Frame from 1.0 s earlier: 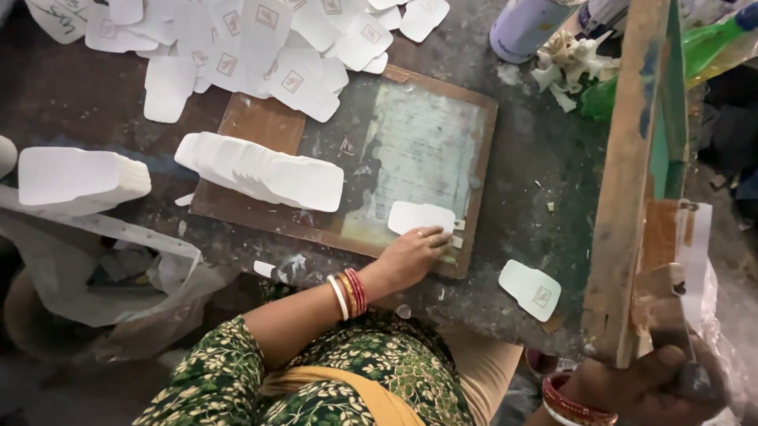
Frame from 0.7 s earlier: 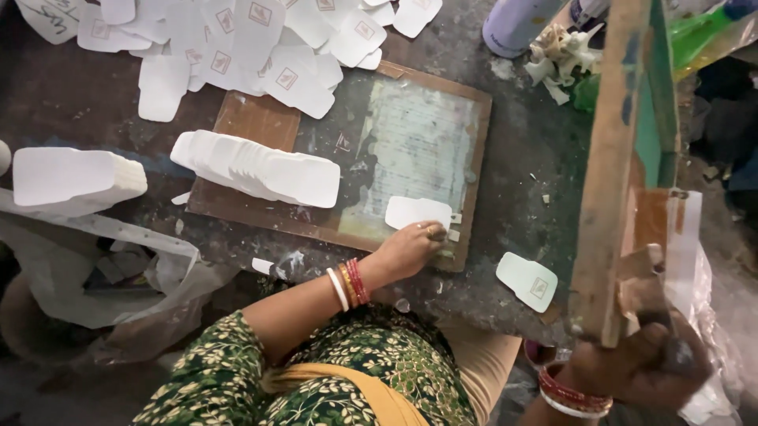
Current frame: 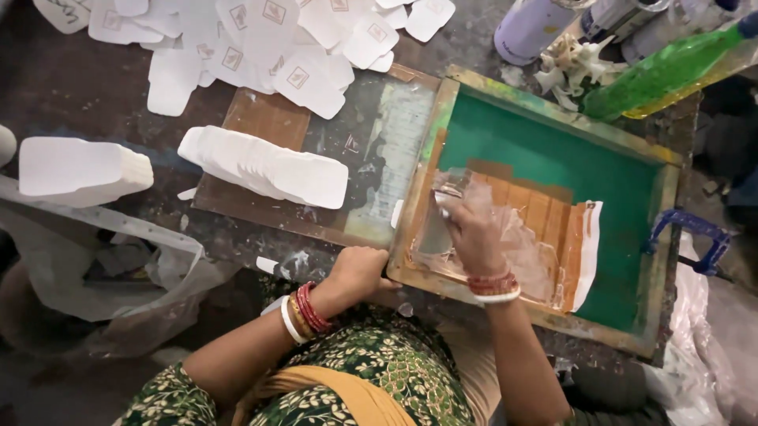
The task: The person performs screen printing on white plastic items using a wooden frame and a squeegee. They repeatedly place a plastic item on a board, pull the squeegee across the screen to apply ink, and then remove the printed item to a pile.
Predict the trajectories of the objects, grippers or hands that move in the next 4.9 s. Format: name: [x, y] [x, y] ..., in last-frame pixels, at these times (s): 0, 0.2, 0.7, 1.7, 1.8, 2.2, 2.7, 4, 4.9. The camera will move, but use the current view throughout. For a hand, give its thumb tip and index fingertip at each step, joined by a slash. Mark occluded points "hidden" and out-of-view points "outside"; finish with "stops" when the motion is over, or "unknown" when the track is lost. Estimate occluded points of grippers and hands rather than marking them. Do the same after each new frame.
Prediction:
wooden screen printing frame with green mesh: [539, 213] [539, 213] [597, 184] [616, 173] [619, 175] [635, 178] [552, 195] [580, 189] [615, 174]
small ink-covered squeegee: [448, 199] [434, 254] [566, 300] [624, 308] [625, 311] [644, 314] [498, 274] [542, 297] [622, 315]
white plastic card: [398, 214] [398, 214] [430, 224] outside outside outside outside outside hidden
white plastic card: [313, 179] [313, 179] [313, 179] [369, 217] [397, 212] [421, 215] [414, 215] [418, 225] outside
left hand: [396, 288]/[375, 271] [399, 288]/[375, 271] [413, 223]/[404, 195] [387, 246]/[394, 232] [411, 242]/[424, 231] [431, 252]/[445, 240] [408, 251]/[414, 265] [407, 219]/[400, 191] [357, 196]/[349, 170]
right hand: [446, 221]/[441, 204] [437, 283]/[427, 263] [566, 312]/[584, 306] [621, 336]/[633, 333] [627, 337]/[641, 335] [647, 342]/[659, 341] [494, 279]/[500, 268] [550, 310]/[563, 304] [621, 341]/[633, 338]

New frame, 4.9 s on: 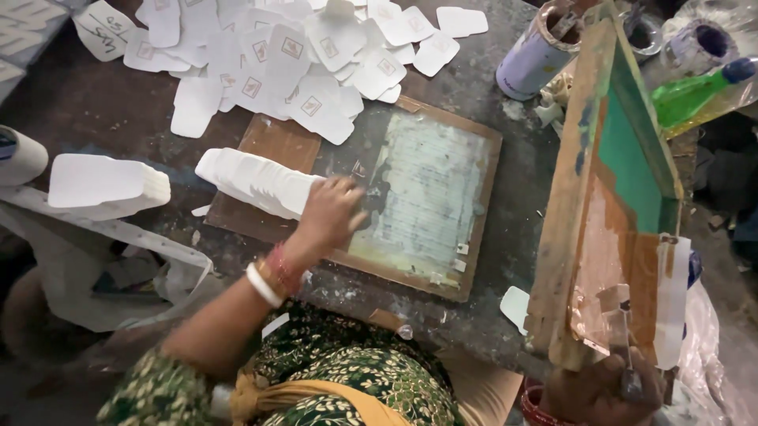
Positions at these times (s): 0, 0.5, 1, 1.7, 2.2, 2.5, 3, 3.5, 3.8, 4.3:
wooden screen printing frame with green mesh: [610, 201] [618, 199] [626, 206] [629, 208] [627, 206] stops
small ink-covered squeegee: [618, 335] [631, 330] [637, 334] [641, 332] [639, 333] [638, 336] [635, 334] stops
white plastic card: [306, 196] [383, 246] [433, 236] [431, 237] stops
left hand: [364, 215]/[359, 190] [394, 267]/[401, 256] [437, 271]/[455, 259] [438, 272]/[453, 263] [439, 268]/[452, 260] [441, 259]/[455, 243] [438, 264]/[454, 245] [442, 265]/[454, 248] [438, 269]/[451, 261] [439, 270]/[455, 247]
right hand: [617, 361]/[630, 359] [631, 356]/[651, 355] [639, 359]/[652, 361] [643, 359]/[658, 359] [642, 359]/[654, 359] [643, 364]/[657, 362] [642, 360]/[653, 358] stops

